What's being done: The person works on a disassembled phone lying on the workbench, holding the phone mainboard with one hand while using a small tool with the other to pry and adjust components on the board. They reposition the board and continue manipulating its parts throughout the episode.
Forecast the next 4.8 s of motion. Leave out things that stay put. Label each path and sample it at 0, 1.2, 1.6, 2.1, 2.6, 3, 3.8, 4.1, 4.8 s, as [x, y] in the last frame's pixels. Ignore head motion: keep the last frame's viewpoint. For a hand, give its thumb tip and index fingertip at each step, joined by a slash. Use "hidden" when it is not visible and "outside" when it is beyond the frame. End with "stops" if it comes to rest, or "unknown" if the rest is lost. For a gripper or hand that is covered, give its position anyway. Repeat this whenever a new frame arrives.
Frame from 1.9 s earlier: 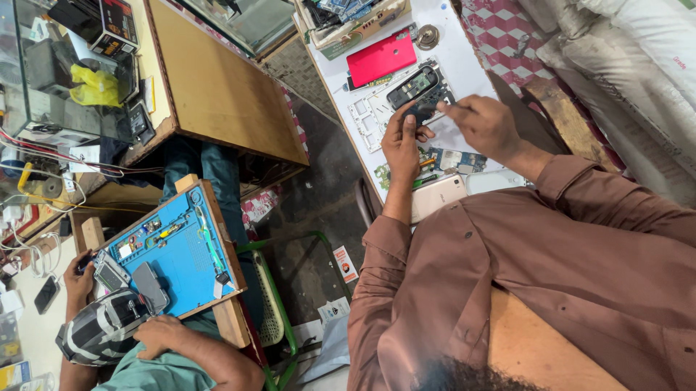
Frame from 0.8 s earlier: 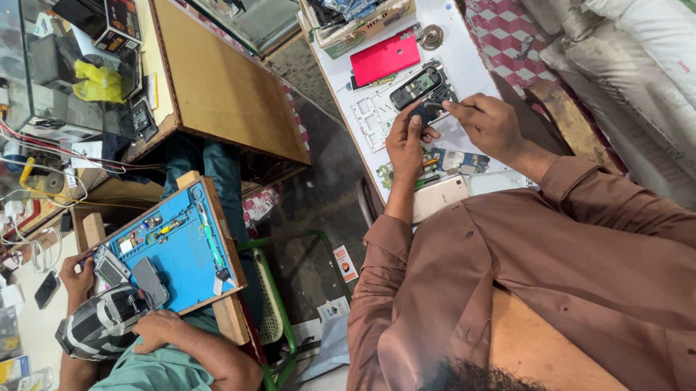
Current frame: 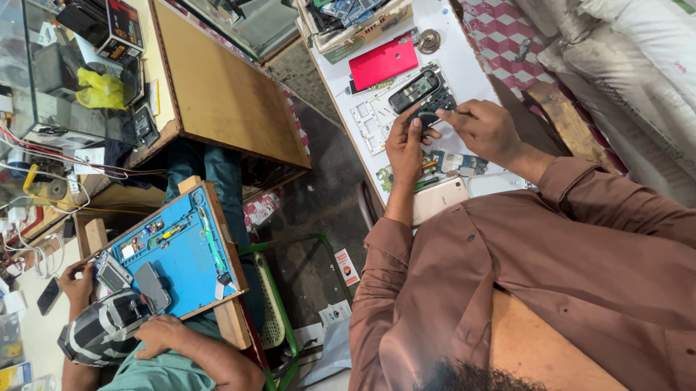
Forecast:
right hand: [457, 123]/[439, 112] [458, 113]/[449, 95] [464, 110]/[449, 95] [457, 122]/[438, 111] [461, 116]/[443, 100] [458, 117]/[440, 104] [461, 115]/[442, 100] [453, 126]/[434, 114] [453, 125]/[434, 112]

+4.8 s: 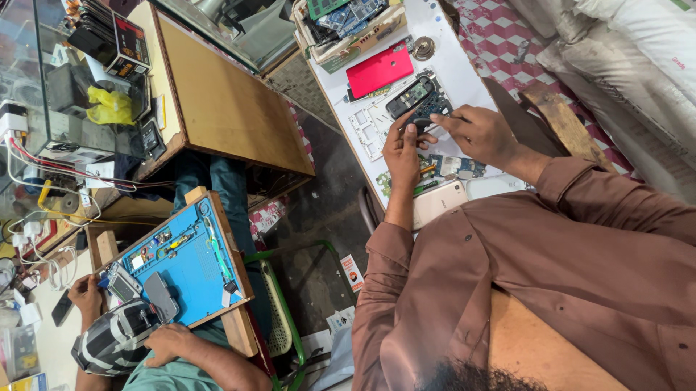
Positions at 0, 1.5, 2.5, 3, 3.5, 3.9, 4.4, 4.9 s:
gray toothbrush: [449, 118] [451, 117] [456, 108] [453, 113] [455, 109] [453, 113] [458, 105] [454, 111]
right hand: [452, 128]/[432, 116] [451, 128]/[433, 117] [459, 116]/[442, 101] [457, 123]/[437, 112] [458, 119]/[439, 105] [456, 124]/[437, 113] [459, 114]/[445, 100] [455, 123]/[438, 111]

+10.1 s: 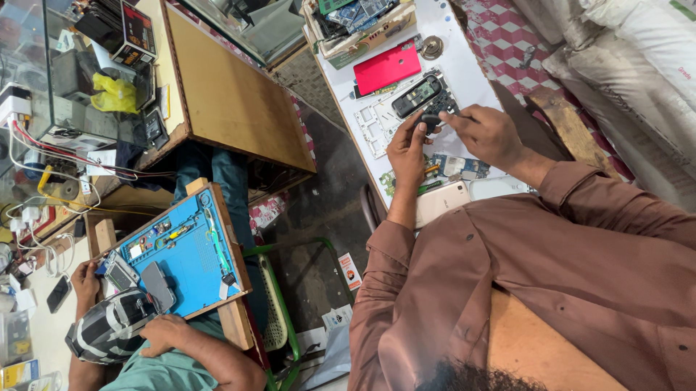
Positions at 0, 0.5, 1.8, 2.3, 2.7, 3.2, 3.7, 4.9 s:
dark phone mainboard: [434, 113] [435, 113] [428, 109] [404, 150] [497, 227] [518, 239] [523, 241] [458, 156]
gray toothbrush: [457, 116] [462, 109] [466, 114] [487, 114] [459, 151] [467, 152] [470, 159] [501, 130]
left hand: [423, 125]/[421, 112] [420, 125]/[419, 111] [413, 118]/[415, 111] [383, 133]/[398, 136] [474, 193]/[479, 197] [512, 209]/[502, 207] [511, 213]/[504, 210] [430, 160]/[416, 145]
right hand: [458, 127]/[440, 114] [462, 120]/[447, 104] [461, 119]/[458, 99] [470, 119]/[463, 112] [446, 166]/[420, 179] [451, 168]/[431, 178] [456, 175]/[430, 187] [466, 146]/[458, 137]

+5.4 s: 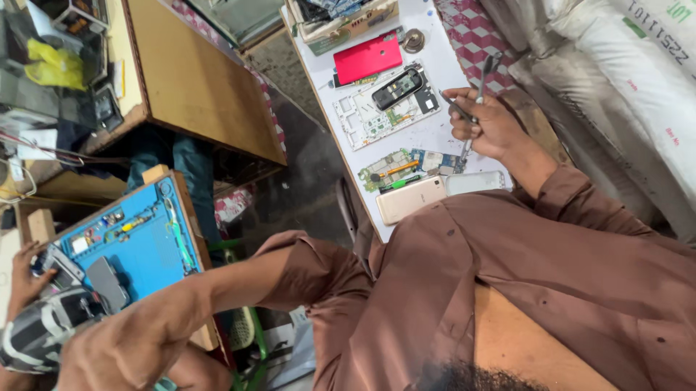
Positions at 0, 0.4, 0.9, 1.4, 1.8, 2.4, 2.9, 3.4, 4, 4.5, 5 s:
dark phone mainboard: [460, 110] [465, 102] [461, 103] [442, 119] [410, 152] [401, 99] [407, 109] [402, 106] [406, 111] [401, 114] [407, 113]
gray toothbrush: [478, 105] [483, 98] [484, 97] [474, 105] [441, 132] [430, 101] [433, 107] [428, 114] [434, 105] [428, 113] [431, 109]
left hand: [267, 200]/[252, 183] [250, 234]/[239, 220] [234, 255]/[227, 240] [121, 241]/[118, 222] [77, 237]/[77, 215] [73, 232]/[65, 217] [73, 237]/[64, 220] [75, 237]/[61, 219] [86, 236]/[73, 215] [89, 232]/[77, 212] [370, 130]/[373, 116]
right hand: [462, 100]/[449, 97] [468, 93]/[459, 90] [468, 94]/[459, 91] [451, 112]/[443, 107] [421, 141]/[413, 128] [432, 113]/[407, 98] [433, 114]/[412, 103] [431, 121]/[410, 113] [437, 114]/[416, 102] [431, 121]/[410, 113] [432, 119]/[412, 108]

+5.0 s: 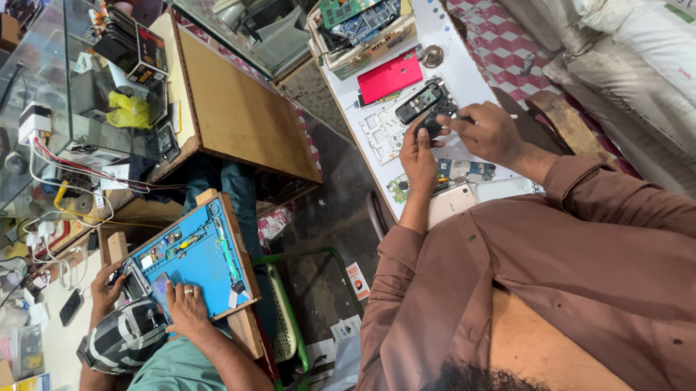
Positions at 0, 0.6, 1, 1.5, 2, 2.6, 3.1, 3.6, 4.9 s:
gray toothbrush: [457, 118] [454, 124] [463, 110] [457, 117] [453, 124] [460, 116] [452, 125] [467, 108] [456, 123]
left hand: [398, 143]/[400, 129] [413, 135]/[414, 118] [420, 132]/[420, 113] [432, 132]/[430, 114] [434, 134]/[424, 110] [429, 132]/[420, 111] [429, 129]/[420, 108] [428, 131]/[418, 112] [422, 129]/[414, 111]
right hand: [460, 127]/[438, 119] [461, 130]/[435, 125] [464, 119]/[444, 103] [460, 125]/[439, 115] [453, 133]/[432, 125] [460, 123]/[436, 113] [455, 135]/[434, 129] [467, 116]/[445, 101] [459, 128]/[437, 123]

